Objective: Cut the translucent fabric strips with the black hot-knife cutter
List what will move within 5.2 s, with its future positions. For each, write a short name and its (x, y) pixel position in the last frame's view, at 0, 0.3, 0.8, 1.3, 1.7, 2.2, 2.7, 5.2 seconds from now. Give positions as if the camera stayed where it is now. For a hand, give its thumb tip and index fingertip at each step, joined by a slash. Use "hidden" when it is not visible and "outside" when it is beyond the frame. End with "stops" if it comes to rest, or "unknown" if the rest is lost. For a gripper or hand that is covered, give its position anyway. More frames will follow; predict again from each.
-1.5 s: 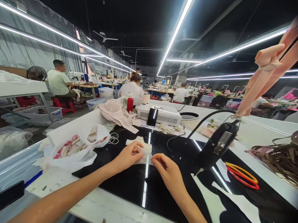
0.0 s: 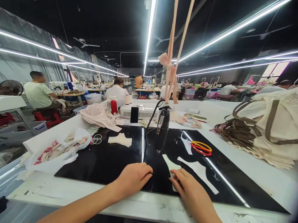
left hand: (150, 175)/(151, 176) (162, 180)/(164, 176) (160, 178)/(163, 176) (162, 180)/(165, 178) (165, 185)/(171, 180) (173, 191)/(175, 186) (169, 186)/(175, 185) unknown
right hand: (172, 175)/(170, 175) (172, 173)/(169, 179) (176, 177)/(172, 183) (176, 178)/(173, 186) (181, 180)/(176, 186) (186, 157)/(186, 163) (205, 154)/(194, 157) unknown

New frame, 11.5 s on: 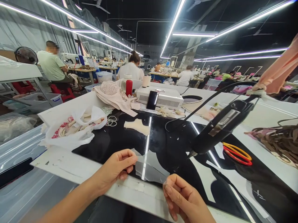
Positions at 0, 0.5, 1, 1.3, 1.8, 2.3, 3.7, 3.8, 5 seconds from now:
translucent fabric strip: (149, 171) (150, 165) (152, 185) (156, 179) (161, 174) (155, 179) (151, 159) stops
left hand: (140, 157)/(133, 163) (138, 160)/(133, 164) (141, 172)/(139, 172) (150, 182)/(148, 186) (159, 177)/(151, 178) (159, 169)/(155, 173) (146, 157)/(144, 159) (146, 157)/(144, 160) (150, 156)/(149, 158)
right hand: (166, 183)/(168, 193) (169, 177)/(168, 184) unknown

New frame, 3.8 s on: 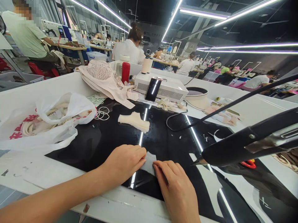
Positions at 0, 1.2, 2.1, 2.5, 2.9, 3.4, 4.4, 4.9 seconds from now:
black hot-knife cutter: (254, 140) (254, 140) (254, 140) (267, 133) (223, 133) (217, 133) (202, 128) (266, 157)
translucent fabric strip: (149, 163) (150, 164) (162, 180) stops
left hand: (143, 158)/(140, 161) (148, 159)/(146, 161) (155, 175)/(156, 172) (156, 182)/(156, 175) (157, 182)/(153, 176) (159, 184)/(154, 176) (160, 184)/(154, 176) (157, 182)/(159, 173)

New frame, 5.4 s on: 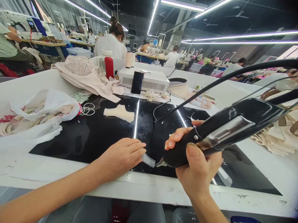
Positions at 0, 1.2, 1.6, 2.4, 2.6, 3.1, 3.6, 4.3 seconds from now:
black hot-knife cutter: (221, 132) (213, 130) (216, 133) (187, 116) (163, 113) (152, 110) (152, 114) (186, 120)
translucent fabric strip: (146, 159) (146, 159) (146, 159) (146, 159) (146, 159) (146, 159) (146, 159) (133, 154)
left hand: (143, 159)/(146, 153) (151, 165)/(151, 164) (151, 165)/(150, 164) (114, 156)/(117, 150) (116, 155)/(116, 152) (114, 151)/(119, 147) (110, 148)/(118, 148) (112, 160)/(122, 163)
right hand: (185, 140)/(194, 125) (180, 136)/(190, 124) (185, 140)/(193, 125) (154, 128)/(164, 114) (132, 123)/(144, 111) (123, 119)/(134, 109) (122, 120)/(133, 112) (157, 125)/(167, 115)

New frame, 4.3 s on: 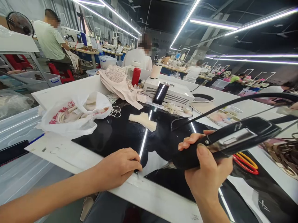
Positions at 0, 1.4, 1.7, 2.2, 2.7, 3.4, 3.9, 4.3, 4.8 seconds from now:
black hot-knife cutter: (226, 142) (204, 130) (201, 132) (200, 136) (223, 135) (209, 130) (209, 130) (214, 135) (220, 140)
translucent fabric strip: (154, 163) (153, 155) (153, 156) (153, 156) (151, 154) (151, 160) stops
left hand: (133, 163)/(143, 169) (146, 176)/(155, 153) (146, 175)/(155, 153) (145, 176)/(155, 151) (135, 148)/(135, 153) (155, 176)/(158, 156) (154, 178)/(160, 156) stops
right hand: (195, 142)/(206, 133) (176, 132)/(186, 125) (174, 133)/(184, 126) (172, 138)/(181, 129) (195, 133)/(206, 127) (185, 129)/(195, 124) (183, 130)/(195, 124) (187, 134)/(197, 128) (189, 139)/(200, 132)

